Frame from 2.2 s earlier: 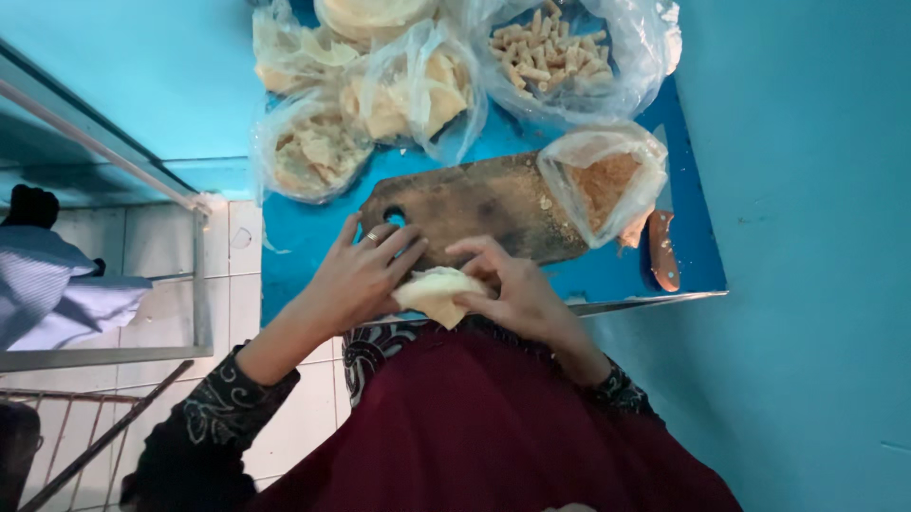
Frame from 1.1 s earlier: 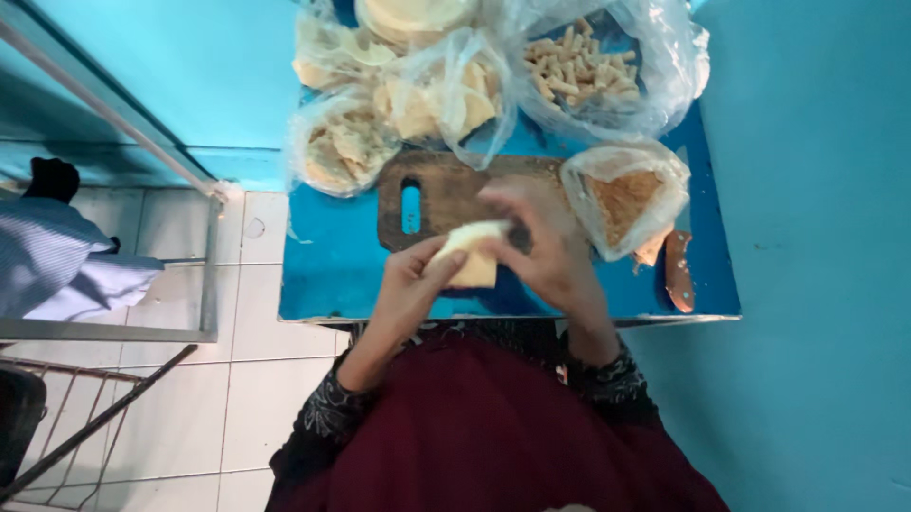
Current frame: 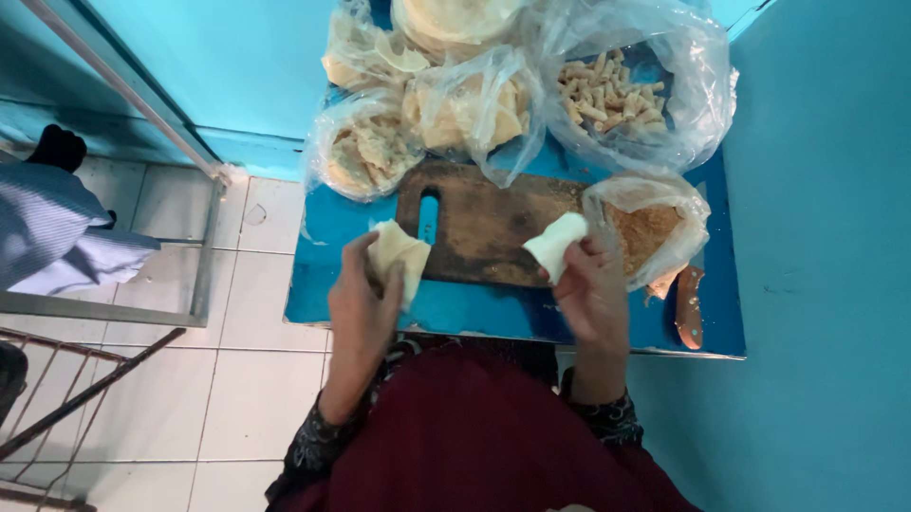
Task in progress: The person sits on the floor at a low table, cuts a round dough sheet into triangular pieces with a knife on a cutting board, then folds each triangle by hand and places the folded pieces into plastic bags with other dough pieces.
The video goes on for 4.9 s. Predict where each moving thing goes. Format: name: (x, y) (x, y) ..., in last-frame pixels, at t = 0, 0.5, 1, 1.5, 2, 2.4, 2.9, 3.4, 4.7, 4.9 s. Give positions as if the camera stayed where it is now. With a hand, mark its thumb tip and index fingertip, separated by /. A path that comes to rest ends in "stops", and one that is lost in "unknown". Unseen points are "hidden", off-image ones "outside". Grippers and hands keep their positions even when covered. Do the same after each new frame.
stack of dough triangles: (397, 257) (382, 273) stops
thin dough triangle: hidden hidden hidden hidden hidden hidden hidden (496, 284) (476, 266) (477, 254)
thin dough triangle: (557, 242) (548, 241) (562, 261) (496, 251) (495, 258) (499, 261) (505, 270) (480, 277) (424, 254) (458, 266)
left hand: (401, 262)/(372, 233) (490, 271)/(454, 216) (484, 281)/(458, 238) (483, 278)/(488, 259) (489, 282)/(488, 265) (488, 283)/(493, 272) (490, 285)/(492, 268) (483, 289)/(484, 287) (403, 270)/(419, 258) (431, 278)/(446, 267)
right hand: (573, 244)/(569, 225) (561, 250)/(569, 240) (575, 268)/(586, 256) (496, 276)/(497, 265) (506, 280)/(508, 261) (508, 284)/(520, 264) (512, 288)/(527, 270) (494, 299)/(513, 279) (479, 286)/(499, 237) (510, 267)/(519, 224)

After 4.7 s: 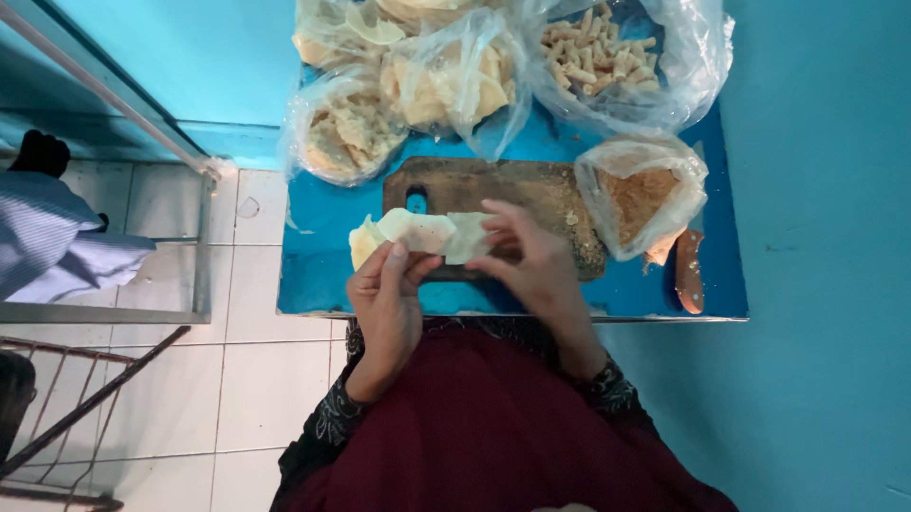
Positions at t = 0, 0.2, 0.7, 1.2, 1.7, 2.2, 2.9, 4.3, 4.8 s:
thin dough triangle: (468, 238) (469, 225) (469, 225) (457, 237) (465, 213) stops
thin dough triangle: (416, 230) (451, 240) (461, 260) (412, 267) (449, 267) (474, 242) hidden (471, 242) (471, 242)
left hand: (396, 247)/(411, 234) (424, 254)/(439, 241) (452, 269)/(452, 270) (399, 269)/(398, 260) (434, 267)/(436, 266) (462, 236)/(452, 220) (460, 257)/(457, 232) stops
right hand: (474, 259)/(491, 207) (504, 237)/(510, 193) (489, 260)/(487, 208) (460, 223)/(448, 180) (484, 253)/(480, 203) (484, 235)/(495, 191) (432, 198)/(388, 163) (408, 137)/(383, 145) (410, 146)/(387, 150)

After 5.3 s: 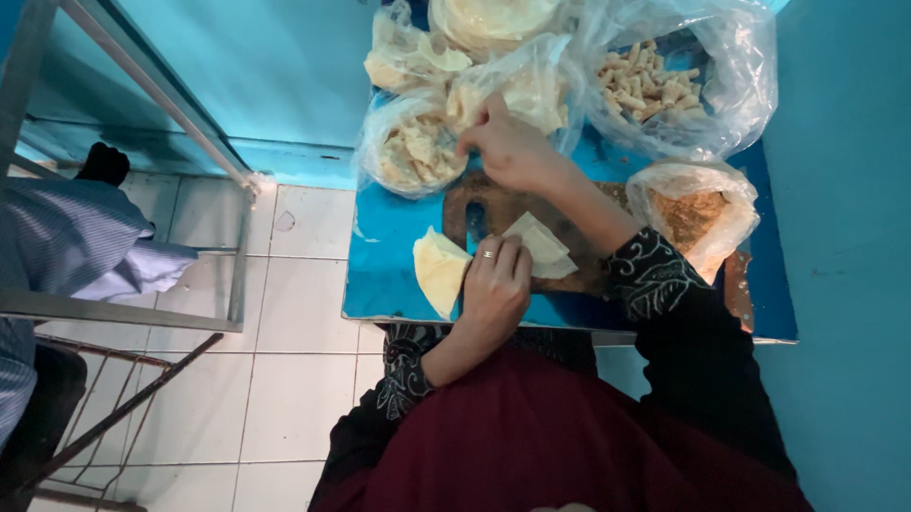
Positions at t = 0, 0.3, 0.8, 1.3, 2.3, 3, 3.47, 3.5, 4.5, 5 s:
left hand: (522, 272)/(523, 248) (524, 271)/(523, 248) (522, 271)/(523, 249) (522, 273)/(522, 247) (519, 273)/(524, 251) (509, 271)/(513, 249) (506, 262)/(501, 251) (506, 262)/(501, 252) (513, 263)/(511, 259) (513, 264)/(514, 257)
right hand: (484, 157)/(466, 161) (476, 164)/(461, 170) (484, 156)/(458, 159) (469, 165)/(460, 172) (557, 255)/(542, 213) (671, 238)/(683, 201) (678, 229)/(705, 205) (680, 229)/(711, 204) (576, 270)/(593, 240) (576, 266)/(594, 237)

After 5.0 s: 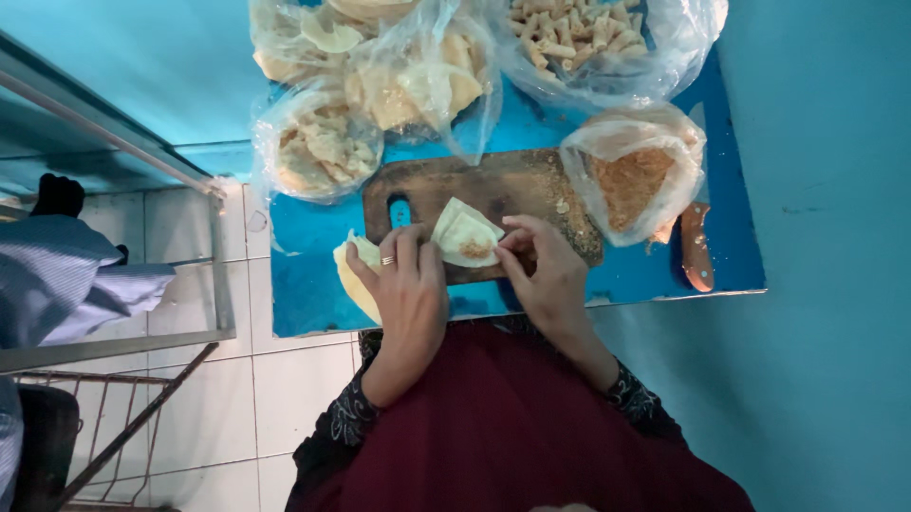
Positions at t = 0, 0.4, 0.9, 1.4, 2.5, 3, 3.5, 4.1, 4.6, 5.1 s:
left hand: (432, 258)/(432, 250) (440, 261)/(441, 244) (441, 260)/(451, 235) (458, 249)/(461, 233) (462, 237)/(454, 234) (453, 246)/(453, 239) (462, 234)/(454, 220) (454, 236)/(454, 229) (463, 230)/(455, 216) (445, 228)/(453, 192)
right hand: (499, 249)/(509, 218) (499, 249)/(514, 218) (496, 249)/(510, 216) (497, 247)/(511, 214) (476, 238)/(479, 231) (479, 232)/(481, 227) (475, 235)/(485, 224) (478, 236)/(483, 227) (476, 230)/(483, 221) (475, 215)/(479, 208)

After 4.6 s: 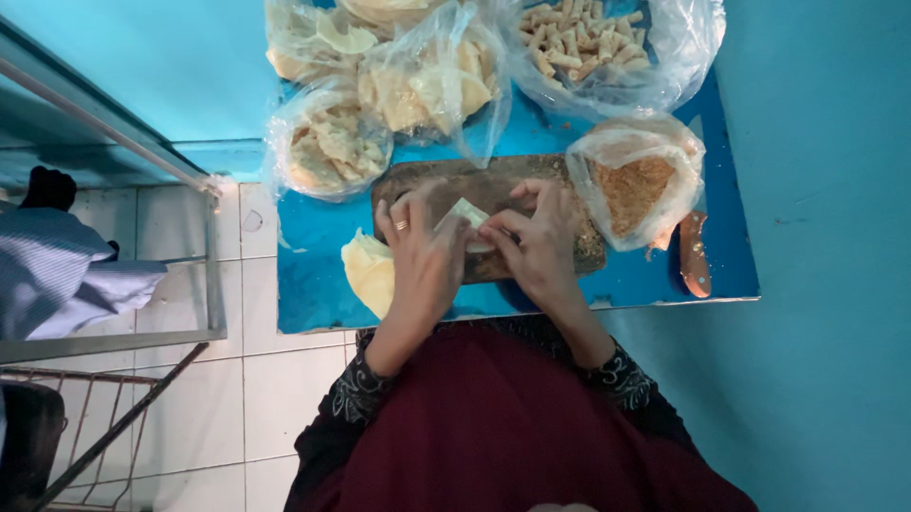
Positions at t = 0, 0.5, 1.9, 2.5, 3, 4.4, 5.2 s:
thin dough triangle: (478, 240) (471, 240) (468, 253) (467, 254) (474, 258) (472, 267) (480, 261)
left hand: (468, 233)/(460, 219) (451, 231)/(460, 196) (461, 262)/(458, 255) (460, 266)/(456, 249) (455, 282)/(462, 265) (466, 270)/(460, 260) (466, 259)/(462, 255)
right hand: (480, 233)/(487, 224) (479, 219)/(484, 212) (480, 263)/(482, 233) (472, 258)/(469, 233) (511, 254)/(512, 226) (482, 276)/(486, 265) (486, 259)/(498, 248)

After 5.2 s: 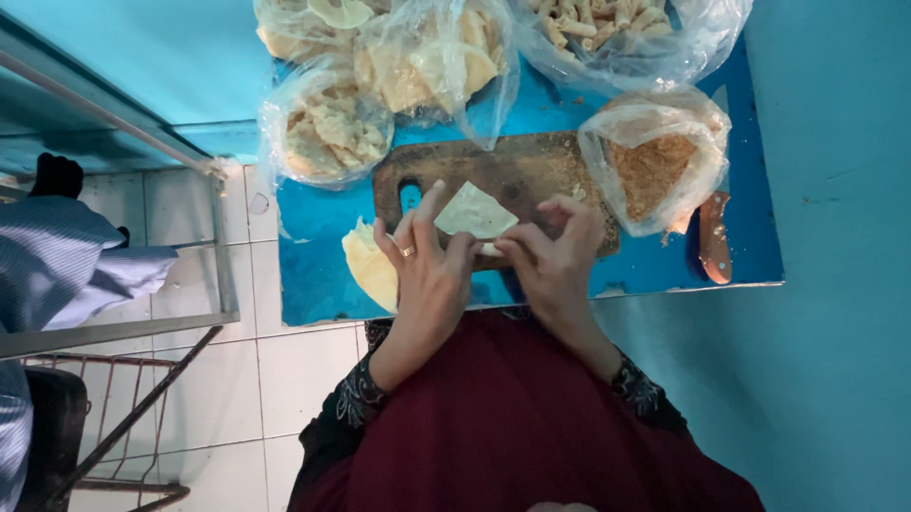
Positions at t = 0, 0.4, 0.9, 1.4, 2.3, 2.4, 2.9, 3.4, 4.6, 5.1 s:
thin dough triangle: (487, 249) (485, 251) (489, 251) (492, 255) (534, 195) (583, 103) hidden hidden hidden hidden
left hand: (473, 247)/(468, 242) (473, 262)/(474, 244) (465, 254)/(470, 241) (484, 266)/(481, 248) (480, 273)/(468, 221) (458, 248)/(436, 198) (445, 231)/(437, 219) (446, 225)/(428, 221) (444, 220)/(442, 204) (461, 219)/(466, 193)
right hand: (494, 246)/(506, 235) (492, 256)/(496, 243) (492, 263)/(491, 240) (509, 248)/(504, 221) (556, 188)/(550, 182) (616, 105)/(605, 99) (634, 188)/(634, 158) (623, 205)/(620, 178) (519, 223)/(518, 183) (510, 225)/(518, 183)

